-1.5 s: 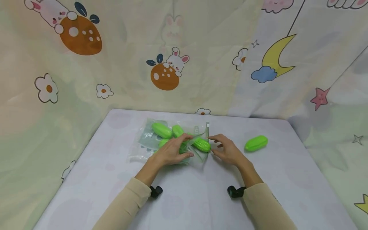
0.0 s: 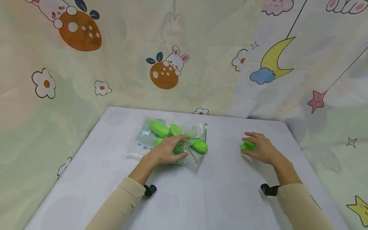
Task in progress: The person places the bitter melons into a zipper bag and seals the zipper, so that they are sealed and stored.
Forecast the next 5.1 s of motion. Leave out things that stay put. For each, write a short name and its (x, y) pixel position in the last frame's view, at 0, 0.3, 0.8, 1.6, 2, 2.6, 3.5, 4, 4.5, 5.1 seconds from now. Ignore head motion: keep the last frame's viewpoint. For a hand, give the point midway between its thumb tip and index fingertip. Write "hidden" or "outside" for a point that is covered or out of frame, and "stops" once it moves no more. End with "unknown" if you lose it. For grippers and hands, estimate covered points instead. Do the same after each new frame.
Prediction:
green bitter melon: (252, 146) (252, 146) (254, 147) (255, 150) (251, 148) (244, 147) (231, 147) (223, 147) (217, 148) (211, 149)
right hand: (245, 146) (249, 148) (254, 150) (256, 152) (252, 151) (245, 149) (233, 149) (225, 149) (220, 151) (214, 152)

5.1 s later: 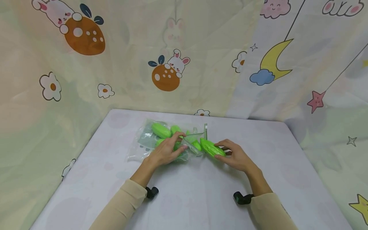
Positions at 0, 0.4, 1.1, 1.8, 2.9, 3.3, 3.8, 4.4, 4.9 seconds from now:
green bitter melon: (213, 149) (211, 150) (209, 147) (204, 145) (201, 145) (201, 144) (204, 145) (203, 145) (204, 140)
left hand: (187, 142) (189, 142) (190, 143) (190, 143) (195, 144) (197, 144) (200, 144) stops
right hand: (216, 152) (215, 153) (213, 152) (209, 149) (207, 148) (207, 147) (207, 148) (209, 147) (209, 165)

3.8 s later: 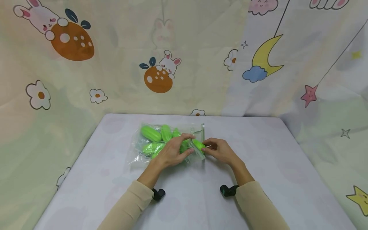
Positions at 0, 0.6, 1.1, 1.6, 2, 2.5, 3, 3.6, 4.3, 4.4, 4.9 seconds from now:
clear zipper bag: (167, 145) (167, 145) (168, 145) (169, 145) (170, 145) (171, 147) (170, 148) (173, 149) (171, 152) (172, 153) (180, 162)
left hand: (196, 144) (196, 145) (196, 144) (196, 136) (200, 124) (201, 123) (199, 125) (184, 117) (170, 115) (169, 115) (170, 123)
right hand: (203, 149) (205, 147) (205, 166) (205, 170) (205, 174) (205, 177) (207, 179) (211, 173) (220, 161) (223, 158) (234, 151)

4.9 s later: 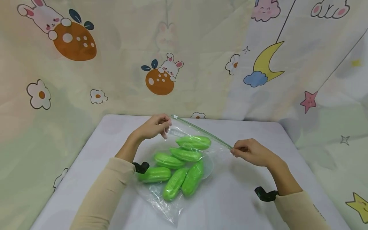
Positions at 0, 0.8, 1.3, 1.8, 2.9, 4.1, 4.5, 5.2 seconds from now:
clear zipper bag: (180, 165) (181, 169) (181, 169) (180, 170) (177, 169) (171, 166) (173, 164) (177, 165)
left hand: (171, 125) (181, 129) (182, 132) (183, 131) (175, 128) (157, 119) (161, 118) (167, 117)
right hand: (234, 156) (213, 137) (191, 127) (187, 128) (191, 133) (214, 142) (221, 143) (224, 142)

